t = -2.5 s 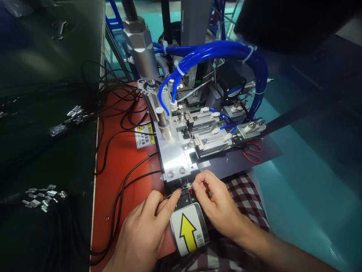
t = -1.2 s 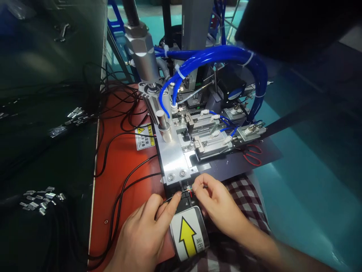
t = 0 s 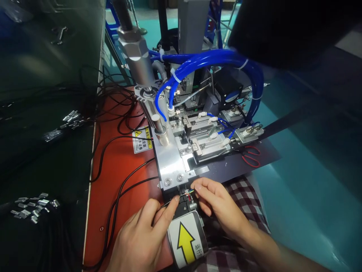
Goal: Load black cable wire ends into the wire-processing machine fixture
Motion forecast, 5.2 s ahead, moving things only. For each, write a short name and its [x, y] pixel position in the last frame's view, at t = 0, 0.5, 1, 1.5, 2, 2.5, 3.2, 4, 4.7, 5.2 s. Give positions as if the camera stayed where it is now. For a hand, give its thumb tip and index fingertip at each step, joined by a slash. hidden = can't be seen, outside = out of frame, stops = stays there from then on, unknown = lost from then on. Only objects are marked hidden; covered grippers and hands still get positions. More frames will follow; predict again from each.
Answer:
black cable with stripped colored wire ends: [164, 205] [164, 205] [163, 204] [163, 204] [164, 204] [163, 204] [163, 203] [151, 226] [138, 220] [145, 211]
left hand: [158, 217]/[177, 197] [155, 219]/[175, 199] [154, 217]/[173, 199] [154, 217]/[173, 199] [156, 218]/[173, 200] [157, 217]/[174, 200] [154, 217]/[174, 199] [133, 251]/[136, 243] [143, 239]/[163, 205] [147, 231]/[165, 204]
right hand: [191, 184]/[193, 194] [192, 187]/[193, 196] [190, 196]/[192, 204] [193, 188]/[196, 197] [190, 188]/[190, 194] [189, 189]/[190, 195] [193, 182]/[195, 193] [189, 188]/[193, 197] [188, 188]/[195, 199] [188, 185]/[192, 195]

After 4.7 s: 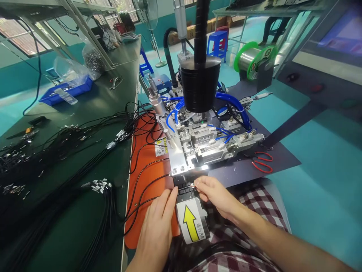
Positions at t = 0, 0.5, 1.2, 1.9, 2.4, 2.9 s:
black cable with stripped colored wire ends: [158, 198] [163, 194] [164, 193] [168, 192] stops
left hand: [162, 213]/[175, 192] [165, 209]/[177, 191] [179, 198]/[190, 187] [158, 214]/[165, 192] [158, 211]/[165, 190] [157, 211]/[164, 191]
right hand: [193, 180]/[198, 190] [193, 178]/[197, 187] [193, 177]/[197, 187] [192, 179]/[198, 188] [211, 178]/[209, 186] [221, 185]/[221, 195]

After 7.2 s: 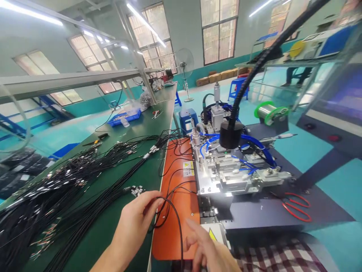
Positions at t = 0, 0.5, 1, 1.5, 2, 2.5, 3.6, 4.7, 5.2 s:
black cable with stripped colored wire ends: [179, 221] [162, 212] [211, 246] [211, 237] [211, 231] [211, 232] [214, 234] stops
right hand: outside/[175, 238] [174, 257]/[172, 249] [211, 245]/[207, 239] [236, 221]/[231, 219] [227, 212]/[227, 221] [224, 223]/[227, 232] [232, 228]/[234, 236] [232, 220]/[235, 231] [231, 225]/[233, 235]

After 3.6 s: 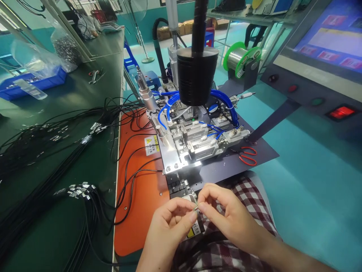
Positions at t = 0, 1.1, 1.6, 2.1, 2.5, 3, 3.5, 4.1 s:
black cable with stripped colored wire ends: [181, 218] [181, 218] [182, 219] [182, 220] [183, 222] [184, 227] [176, 217] [177, 218]
left hand: [199, 211]/[196, 212] [199, 210]/[197, 214] [199, 211]/[197, 219] [196, 211]/[195, 224] [201, 216]/[200, 226] [205, 219]/[203, 223] [192, 205]/[189, 214] [192, 206]/[190, 217]
right hand: [199, 203]/[202, 212] [200, 195]/[203, 204] [199, 204]/[201, 210] [199, 208]/[200, 212] [199, 209]/[201, 214] [201, 213]/[205, 219] [198, 201]/[199, 207] [194, 200]/[199, 209]

